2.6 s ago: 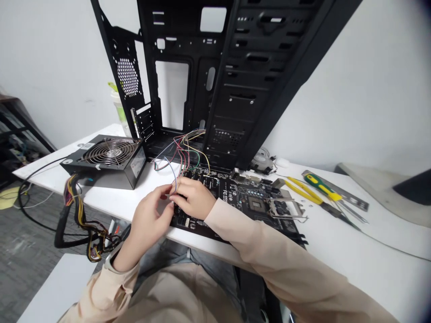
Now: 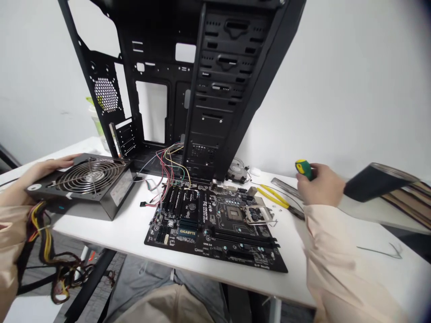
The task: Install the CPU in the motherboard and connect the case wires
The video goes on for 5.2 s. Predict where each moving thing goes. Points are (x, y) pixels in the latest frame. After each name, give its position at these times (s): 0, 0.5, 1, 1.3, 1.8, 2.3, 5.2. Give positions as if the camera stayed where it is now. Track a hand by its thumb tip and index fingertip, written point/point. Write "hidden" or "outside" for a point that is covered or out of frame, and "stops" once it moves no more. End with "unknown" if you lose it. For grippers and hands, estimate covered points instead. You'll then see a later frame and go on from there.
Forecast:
green and yellow screwdriver: (305, 170) (250, 146) (114, 87) (118, 116) (107, 122) (115, 125) (108, 126)

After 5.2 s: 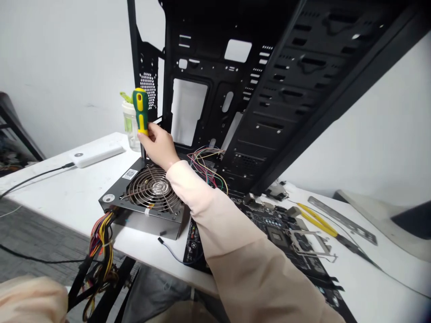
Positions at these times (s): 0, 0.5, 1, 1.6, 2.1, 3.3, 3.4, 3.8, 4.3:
right hand: (135, 133)/(137, 135) (134, 133)/(138, 135) (135, 132)/(141, 136) (141, 132)/(144, 135) (138, 134)/(139, 136) (136, 132)/(137, 129) (137, 131)/(139, 129) (138, 134)/(141, 134) (141, 134)/(139, 123)

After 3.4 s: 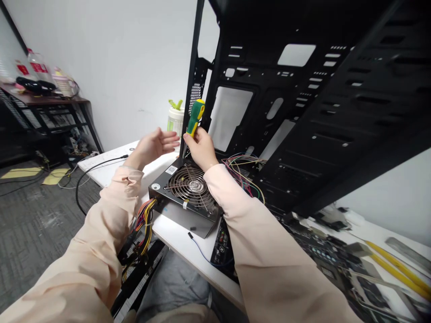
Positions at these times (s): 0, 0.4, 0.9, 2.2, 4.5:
left hand: (160, 124)/(174, 135) (144, 117)/(157, 133) (181, 146)/(183, 145) (187, 152)/(190, 150) unknown

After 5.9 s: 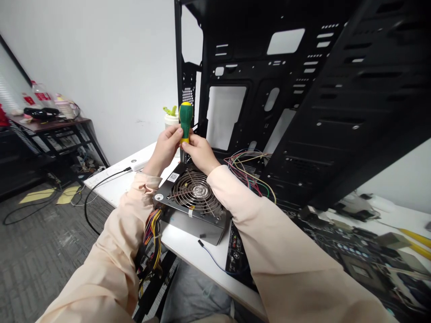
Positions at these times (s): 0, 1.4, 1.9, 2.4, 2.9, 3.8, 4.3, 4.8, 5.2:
left hand: (186, 128)/(186, 132) (183, 132)/(181, 130) (180, 128)/(182, 132) (184, 133)/(180, 129) (186, 134)/(181, 129) (187, 135)/(181, 130) (185, 134)/(183, 130) (190, 136)/(181, 132) (176, 126)/(180, 129)
right hand: (177, 142)/(177, 140) (181, 140)/(179, 127) (179, 145)/(182, 133) (183, 141)/(182, 129) (183, 142)/(179, 131) (182, 142)/(178, 129) (183, 141)/(181, 133) (182, 142)/(180, 131) (180, 144)/(178, 135)

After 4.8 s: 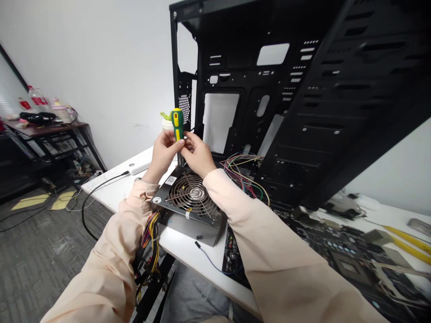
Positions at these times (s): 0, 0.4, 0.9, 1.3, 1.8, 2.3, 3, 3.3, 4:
green and yellow screwdriver: (179, 135) (180, 137) (182, 135) (154, 154) (156, 158) (155, 160) (152, 161) stops
left hand: (186, 141)/(178, 137) (173, 132)/(177, 134) (179, 136)/(181, 138) (144, 140)/(165, 147) (148, 143)/(163, 153) (147, 153)/(164, 157) (143, 154)/(162, 155) (138, 154)/(159, 153) (140, 161)/(159, 162)
right hand: (179, 147)/(177, 136) (177, 148)/(175, 140) (175, 145)/(177, 138) (150, 166)/(151, 161) (149, 175)/(148, 165) (150, 178)/(152, 167) (145, 179)/(149, 167) (141, 178)/(147, 171) (133, 177)/(145, 167)

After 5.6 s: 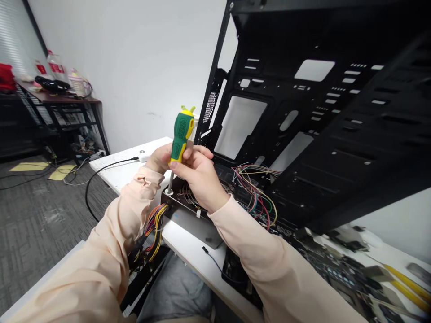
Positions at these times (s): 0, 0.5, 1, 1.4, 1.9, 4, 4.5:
right hand: (165, 162)/(171, 158) (168, 161)/(179, 158) (172, 163)/(177, 155) (171, 162)/(182, 158) (168, 160)/(174, 155) (167, 160)/(169, 154) (171, 157)/(172, 156)

